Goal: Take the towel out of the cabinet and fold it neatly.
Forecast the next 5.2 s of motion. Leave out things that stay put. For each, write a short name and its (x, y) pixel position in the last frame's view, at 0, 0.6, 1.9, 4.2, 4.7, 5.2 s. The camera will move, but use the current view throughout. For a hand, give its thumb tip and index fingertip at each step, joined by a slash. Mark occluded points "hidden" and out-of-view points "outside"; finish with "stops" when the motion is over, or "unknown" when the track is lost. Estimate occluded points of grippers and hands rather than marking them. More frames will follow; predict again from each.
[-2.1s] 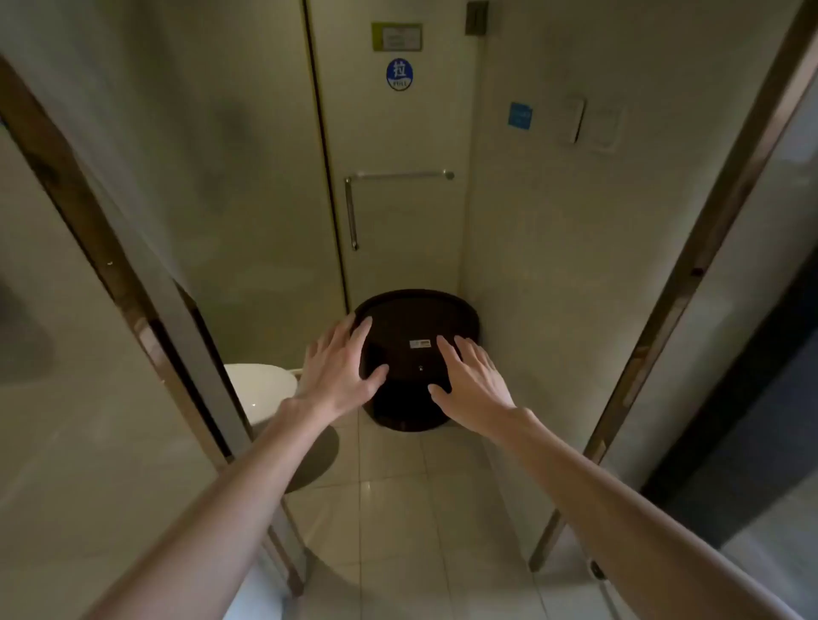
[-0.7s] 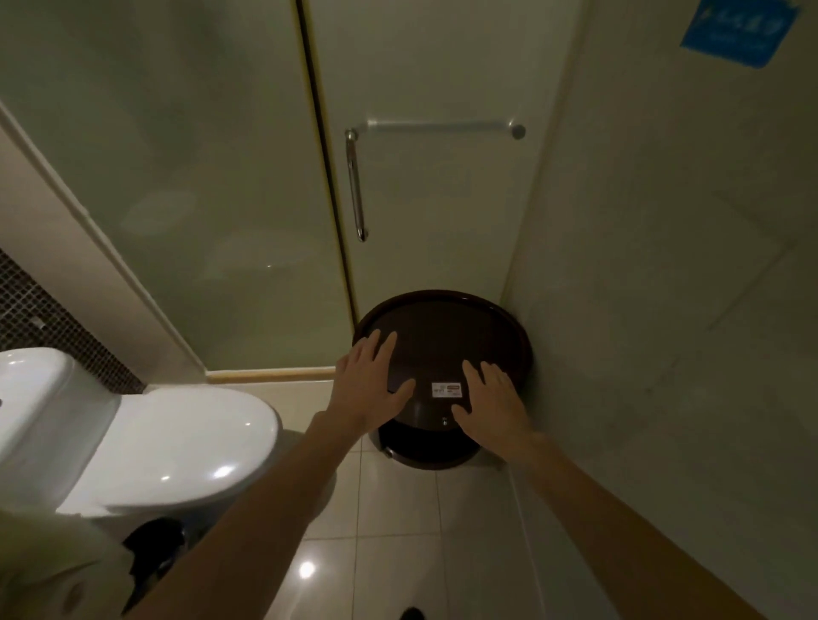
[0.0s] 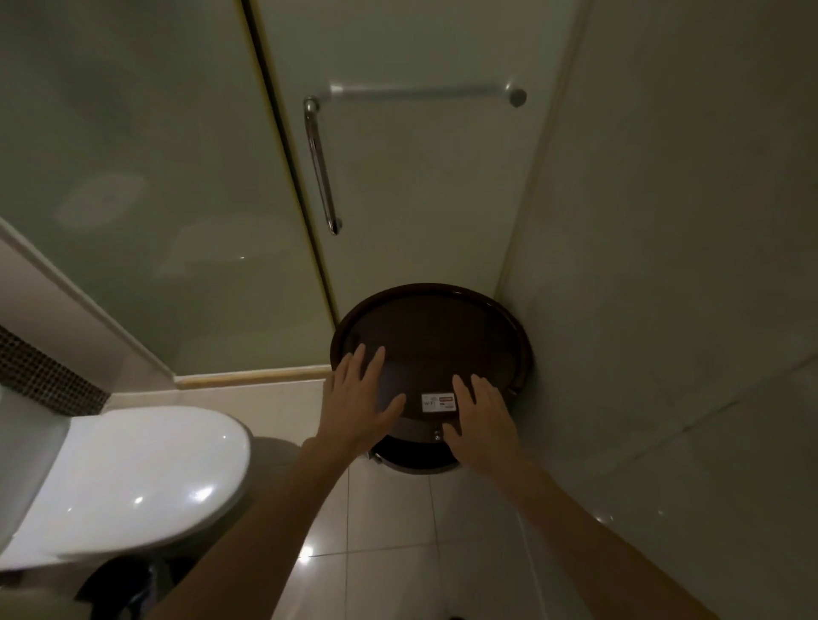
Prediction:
dark wooden drawer: (424, 432) (424, 432) (425, 443) hidden (437, 529) (437, 529)
left hand: (402, 391)/(379, 343) (419, 416)/(408, 381) (427, 407)/(419, 378) unknown
right hand: (441, 419)/(458, 371) (437, 450)/(444, 416) (433, 446)/(433, 448) unknown

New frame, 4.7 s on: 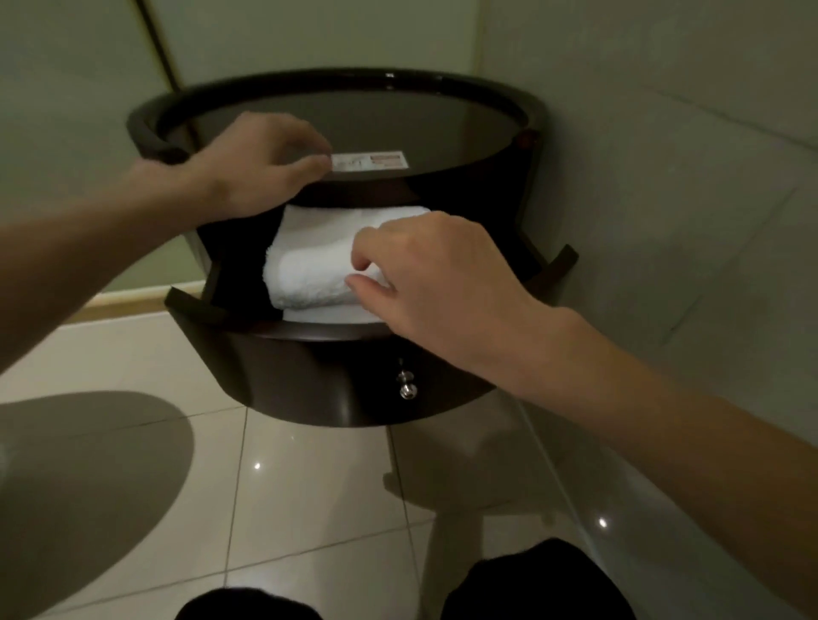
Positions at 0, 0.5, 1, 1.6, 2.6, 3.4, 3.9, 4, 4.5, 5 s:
white folded towel: (332, 256) (350, 246) (355, 245) (335, 128) (334, 107) stops
white folded towel: (335, 314) (335, 314) (335, 314) (335, 314) (335, 314) (335, 314) (363, 264) (365, 263) (360, 189) (319, 71)
left hand: (326, 157)/(329, 152) (350, 286)/(358, 221) (341, 292)/(361, 215) (298, 135)/(325, 82) (333, 150)/(331, 100) (341, 192)/(361, 163) (346, 327)/(385, 273) (348, 328)/(387, 272) (340, 249)/(358, 188) (294, 39)/(311, 23)
right hand: (346, 267)/(356, 255) (360, 296)/(342, 238) (383, 267)/(364, 231) (378, 116)/(367, 90) (379, 154)/(361, 117) (367, 206)/(353, 185) (416, 320)/(386, 288) (419, 316)/(390, 285) (394, 207)/(378, 198) (375, 87)/(371, 49)

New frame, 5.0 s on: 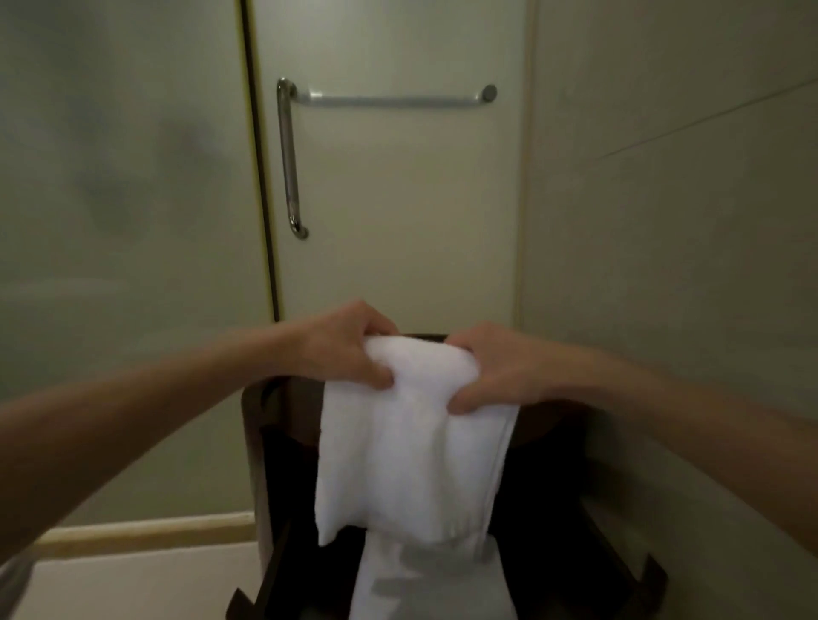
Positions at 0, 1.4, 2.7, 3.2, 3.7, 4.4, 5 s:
white folded towel: (412, 435) (419, 384) (430, 400) stops
white folded towel: (431, 585) (431, 585) (435, 593) (451, 529) (422, 410) (411, 317) (412, 355)
left hand: (388, 381)/(401, 365) (433, 420)/(420, 364) outside/(430, 594) (417, 524)/(425, 479) (392, 362)/(406, 332) (389, 320)/(391, 292) (428, 392)/(419, 332)
right hand: (445, 406)/(442, 376) (424, 422)/(420, 367) outside/(436, 610) (454, 491)/(449, 475) (435, 371)/(440, 341) (428, 308)/(425, 286) (420, 394)/(421, 334)

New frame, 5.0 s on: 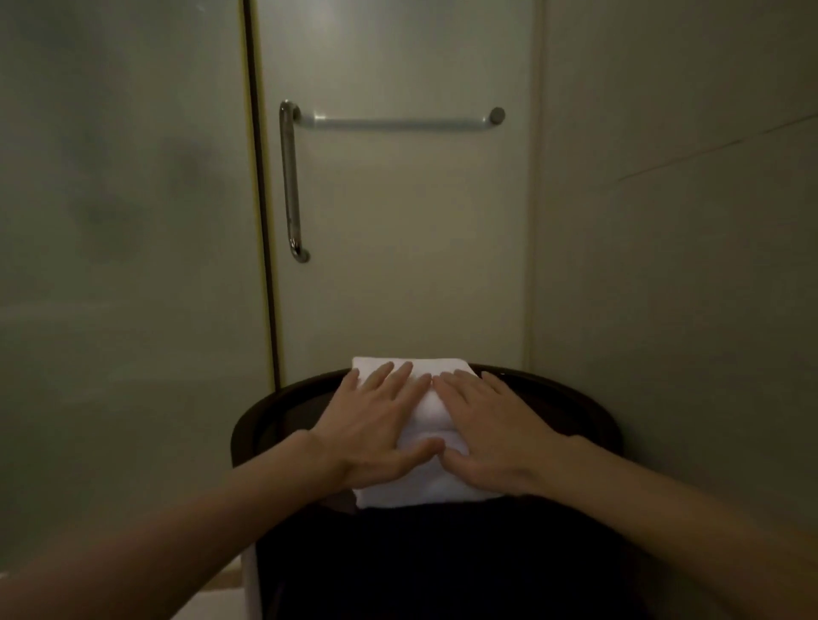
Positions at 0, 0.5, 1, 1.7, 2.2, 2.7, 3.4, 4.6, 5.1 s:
dark wooden drawer: (447, 588) (447, 588) (447, 588) outside outside outside (419, 599) (430, 588) (430, 588)
white folded towel: (422, 493) (422, 493) (422, 493) (422, 493) (422, 493) (422, 493) (422, 493) (428, 474) (424, 443)
white folded towel: (424, 467) (424, 467) (424, 467) (424, 467) (424, 467) (424, 467) (424, 467) (429, 438) (421, 413)
white folded towel: (422, 394) (427, 393) (426, 396) (426, 396) (426, 396) (426, 396) (426, 396) (424, 386) (419, 374)
left hand: (441, 441)/(429, 368) (444, 449)/(434, 377) (433, 532)/(444, 437) (419, 533)/(440, 445) (421, 528)/(439, 450) (420, 525)/(437, 450) (409, 523)/(437, 446) (398, 479)/(426, 374) (407, 442)/(411, 359)
right hand: (432, 441)/(432, 370) (440, 460)/(442, 383) outside/(466, 553) outside outside/(448, 611) (440, 618)/(445, 512) (439, 564)/(447, 519) (460, 475)/(439, 378) (449, 449)/(434, 368)

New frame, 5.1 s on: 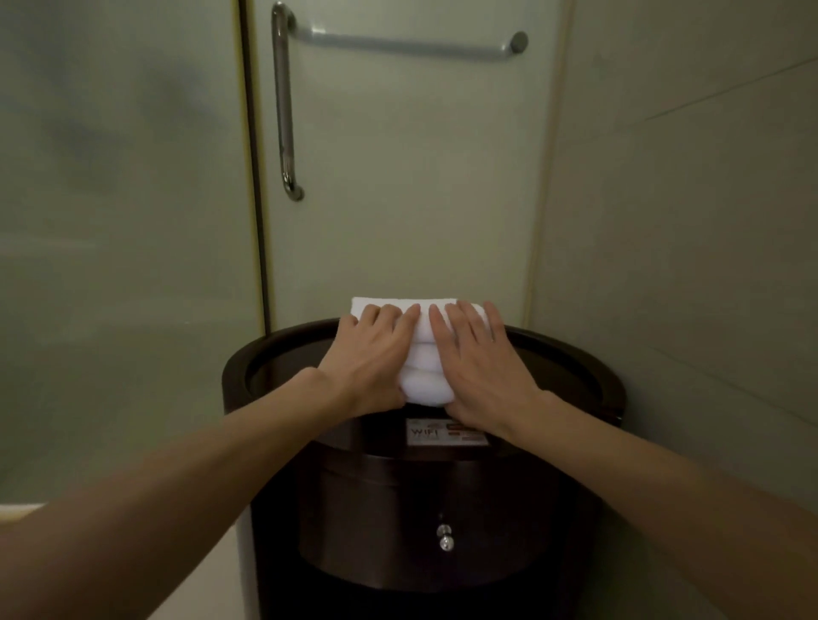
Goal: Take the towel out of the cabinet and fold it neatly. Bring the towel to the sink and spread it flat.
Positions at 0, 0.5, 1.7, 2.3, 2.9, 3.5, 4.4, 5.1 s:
white folded towel: (426, 387) (422, 371) hidden hidden hidden hidden hidden hidden
white folded towel: (424, 357) (426, 340) outside hidden hidden hidden hidden hidden
left hand: (406, 387)/(414, 301) (414, 365)/(414, 288) unknown
right hand: (450, 396)/(439, 312) (432, 367)/(434, 305) unknown

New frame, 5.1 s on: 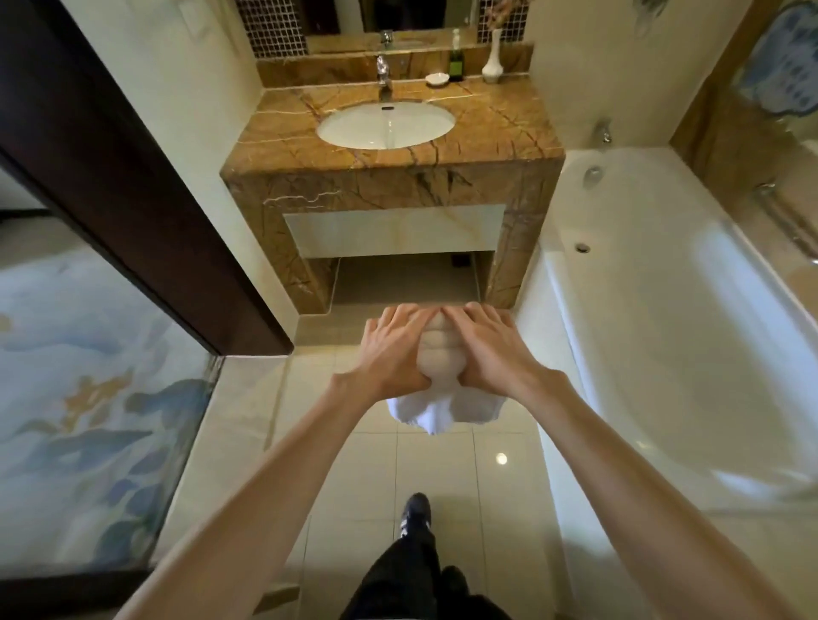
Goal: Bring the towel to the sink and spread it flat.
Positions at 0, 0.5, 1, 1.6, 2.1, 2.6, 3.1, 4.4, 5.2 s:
white folded towel: (441, 380) (410, 302) (442, 221) (458, 151) (468, 108) (476, 90) (484, 75) (473, 62) (497, 66)
white folded towel: (440, 339) (409, 269) (442, 196) (457, 130) (467, 89) (475, 72) (482, 59) (473, 49) (499, 56)
white folded towel: (440, 321) (408, 254) (442, 184) (457, 119) (468, 79) (475, 63) (482, 50) (472, 42) (497, 45)
left hand: (433, 375)/(435, 305) (404, 295)/(406, 240) (434, 218)/(442, 174) (452, 150)/(456, 110) (461, 106)/(465, 70) (470, 86)/(473, 55) (478, 73)/(479, 44) (469, 61)/(471, 35) (489, 72)/(495, 41)
right hand: (457, 374)/(444, 306) (418, 297)/(411, 243) (454, 217)/(445, 178) (468, 148)/(460, 110) (477, 107)/(471, 75) (484, 88)/(478, 57) (490, 70)/(483, 43) (478, 61)/(472, 36) (506, 66)/(504, 42)

